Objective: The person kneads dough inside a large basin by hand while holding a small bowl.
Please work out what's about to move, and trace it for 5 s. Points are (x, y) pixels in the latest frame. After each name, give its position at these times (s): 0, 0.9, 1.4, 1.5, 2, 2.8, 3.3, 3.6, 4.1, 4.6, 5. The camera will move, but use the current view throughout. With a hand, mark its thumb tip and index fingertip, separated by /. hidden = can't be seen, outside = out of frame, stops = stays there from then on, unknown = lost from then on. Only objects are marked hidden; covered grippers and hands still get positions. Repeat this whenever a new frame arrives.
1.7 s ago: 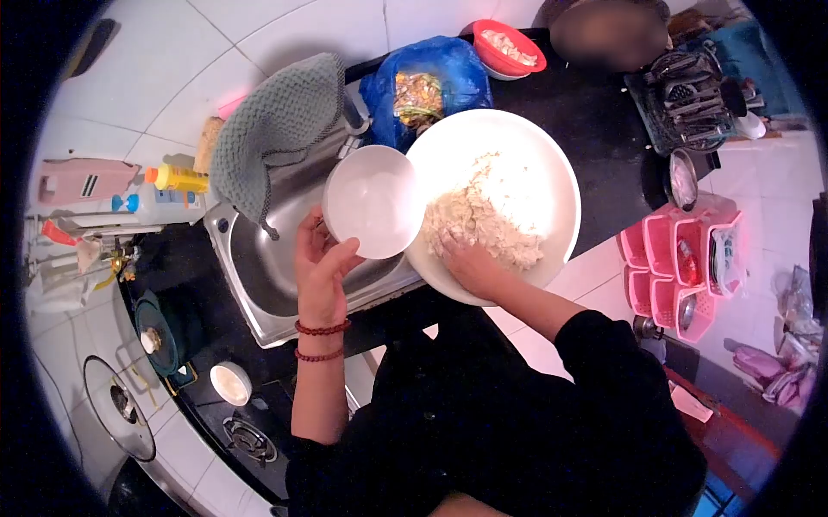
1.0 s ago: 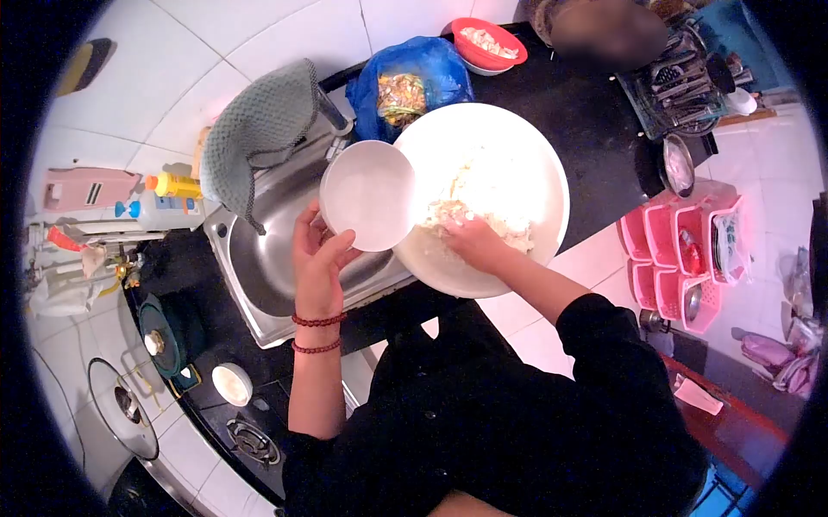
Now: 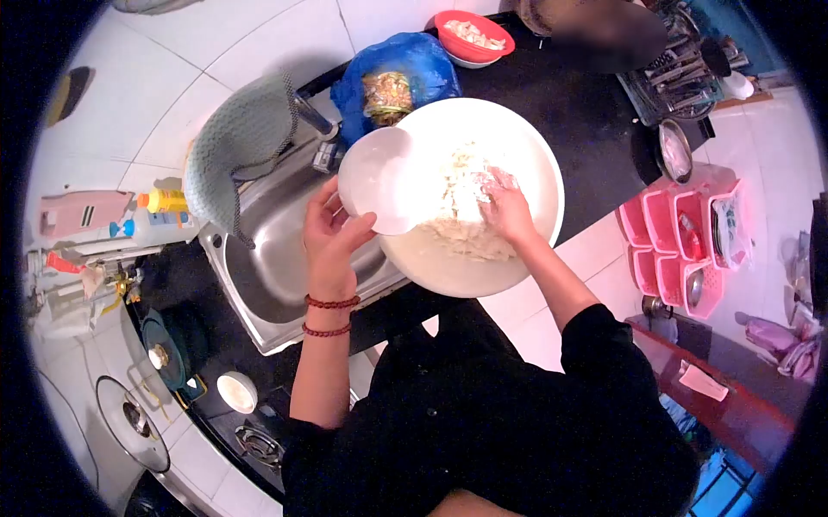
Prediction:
small white bowl: (386, 181) (356, 207) (337, 247) (337, 251) (326, 256) (323, 268) (326, 271) (325, 267) (328, 271) (322, 266) (319, 269)
left hand: (370, 216)/(342, 182) (335, 244)/(316, 216) (318, 287)/(302, 258) (318, 289)/(301, 260) (309, 294)/(294, 267) (307, 306)/(287, 275) (311, 313)/(290, 283) (309, 307)/(289, 276) (312, 314)/(290, 282) (305, 307)/(287, 275) (304, 311)/(283, 278)
right hand: (484, 203)/(478, 179) (475, 169)/(488, 140) (486, 178)/(485, 155) (471, 160)/(472, 142) (447, 221)/(436, 213) (437, 250)/(425, 240) (438, 153)/(437, 133) (458, 261)/(433, 250) (447, 159)/(444, 148) (447, 246)/(434, 237) (424, 158)/(422, 134)

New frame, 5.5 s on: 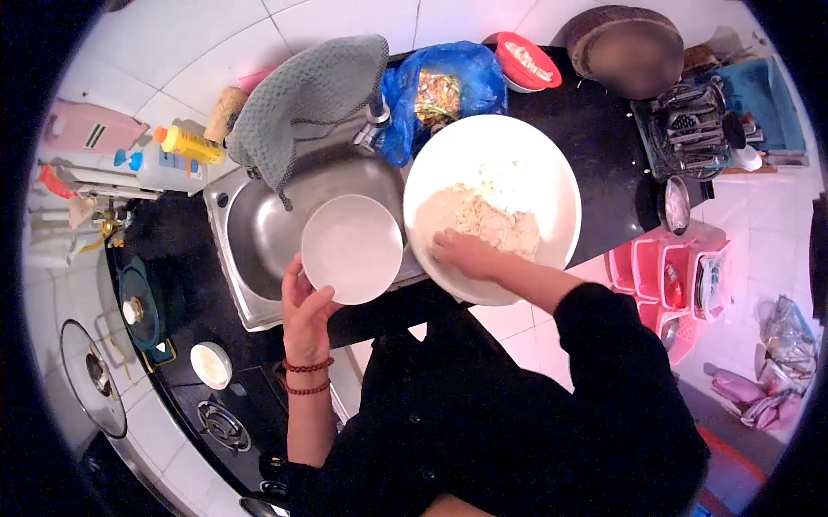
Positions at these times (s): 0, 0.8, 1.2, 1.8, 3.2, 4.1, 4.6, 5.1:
small white bowl: (352, 249) (357, 238) (364, 241) (394, 236) (409, 240) (394, 235) (403, 255) (413, 236)
left hand: (327, 288)/(307, 252) (333, 279)/(314, 241) (340, 281)/(321, 243) (361, 272)/(346, 230) (376, 274)/(364, 232) (370, 279)/(350, 239) (377, 295)/(352, 259) (384, 272)/(363, 232)
right hand: (448, 260)/(434, 248) (461, 276)/(450, 269) (474, 186)/(473, 169) (524, 231)/(520, 222) (525, 246)/(515, 215) (495, 222)/(488, 197) (481, 179)/(481, 179) (497, 258)/(496, 245)

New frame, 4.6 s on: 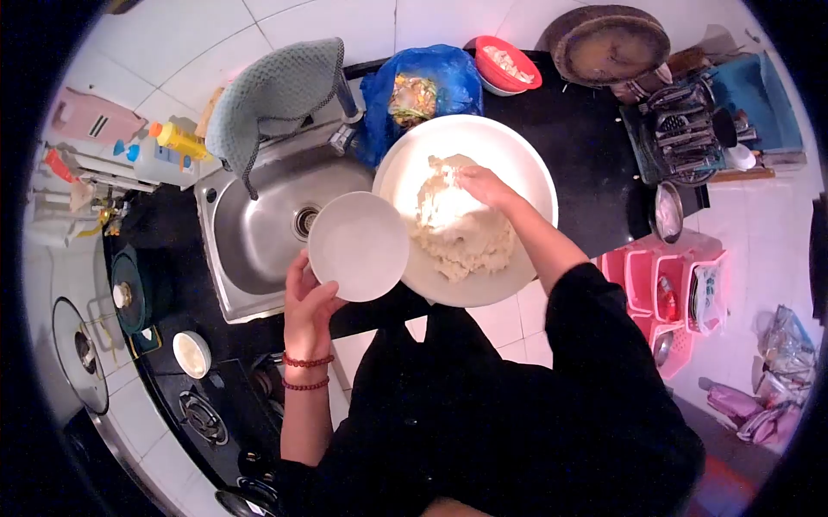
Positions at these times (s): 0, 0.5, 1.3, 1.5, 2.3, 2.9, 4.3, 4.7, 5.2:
small white bowl: (358, 247) (368, 227) (355, 234) (360, 238) (359, 220) (367, 229) (387, 219) (388, 220) (378, 223)
lump of white dough: (461, 225) (467, 225) (463, 218) (461, 220) (459, 229) (459, 191) (439, 214) stops
left hand: (329, 283)/(311, 249) (335, 261)/(323, 223) (328, 270)/(316, 235) (333, 274)/(319, 238) (327, 252)/(315, 218) (338, 265)/(322, 232) (358, 253)/(341, 217) (359, 253)/(341, 217) (348, 256)/(335, 221)
right hand: (452, 179)/(454, 179) (469, 260)/(468, 247) (471, 183)/(472, 173) (461, 206)/(471, 189) (455, 254)/(445, 230) (483, 218)/(485, 175) (472, 207)/(468, 210) (493, 228)/(491, 224) (460, 167)/(457, 157)

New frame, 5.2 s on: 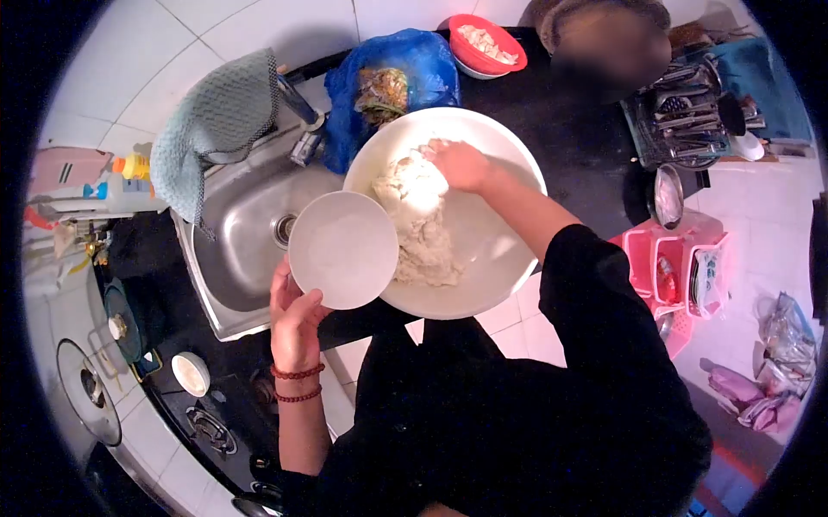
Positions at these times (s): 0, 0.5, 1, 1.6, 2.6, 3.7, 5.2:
small white bowl: (343, 249) (351, 253) (328, 257) (304, 241) (307, 253) (292, 269) (320, 266)
lump of white dough: (417, 217) (424, 214) (417, 221) (422, 225) (426, 225) (424, 219) (429, 183)
left hand: (313, 292)/(299, 251) (320, 297)/(300, 250) (302, 308)/(285, 268) (274, 287)/(265, 248) (280, 299)/(269, 258) (270, 316)/(253, 277) (295, 314)/(280, 275)
right hand: (438, 164)/(434, 153) (479, 233)/(479, 229) (397, 165)/(392, 166) (431, 241)/(422, 225) (397, 168)/(398, 159) (440, 183)/(444, 155) (470, 187)/(474, 170)

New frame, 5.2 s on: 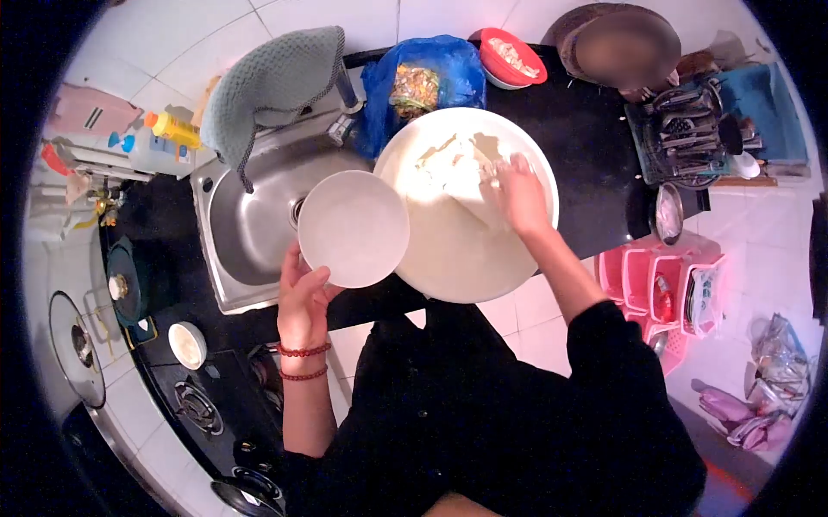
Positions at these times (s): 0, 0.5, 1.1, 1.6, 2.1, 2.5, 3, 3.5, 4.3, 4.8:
small white bowl: (353, 229) (333, 247) (343, 228) (353, 225) (348, 222) (343, 230) (338, 229) (333, 225) (321, 233) (312, 242)
lump of white dough: (453, 174) (463, 178) (463, 176) (463, 176) (463, 176) (463, 176) (463, 176) (463, 176) (476, 208) (467, 204)
left hand: (324, 271)/(311, 235) (306, 285)/(295, 251) (307, 263)/(300, 225) (316, 256)/(313, 220) (312, 257)/(308, 223) (308, 266)/(304, 232) (304, 263)/(300, 227) (300, 262)/(299, 224) (290, 272)/(284, 238) (283, 282)/(277, 249)
right hand: (492, 178)/(497, 165) (425, 233)/(425, 205) (443, 251)/(450, 227) (430, 254)/(435, 229) (434, 248)/(431, 242) (422, 257)/(423, 250) (428, 261)/(432, 262) (451, 249)/(459, 229) (477, 216)/(502, 193) (417, 182)/(419, 175)

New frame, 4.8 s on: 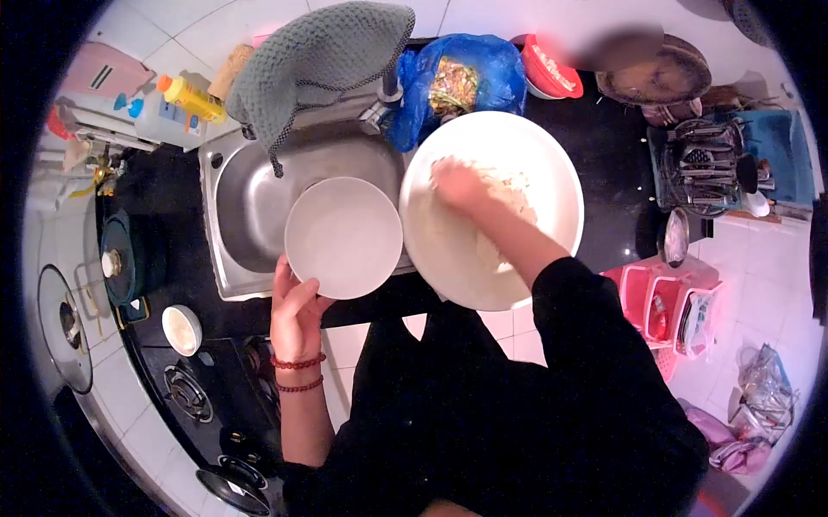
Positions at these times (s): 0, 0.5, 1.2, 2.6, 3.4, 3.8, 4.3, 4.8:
small white bowl: (343, 238) (348, 237) (357, 227) (371, 214) (387, 221) (399, 222) stops
lump of white dough: (493, 209) (496, 212) (496, 216) (501, 220) (503, 221) (509, 223) stops
left hand: (309, 281)/(300, 241) (316, 282)/(301, 240) (320, 270)/(306, 229) (334, 258)/(323, 215) (349, 265)/(337, 221) (361, 265)/(347, 221) (366, 273)/(351, 226) (360, 272)/(351, 225)
right hand: (444, 181)/(446, 174) (448, 197)/(443, 184) (477, 202)/(474, 181) (523, 207)/(512, 204) (515, 233)/(519, 227) (543, 211)/(532, 214) (533, 211)/(535, 188) (521, 204)/(518, 195)

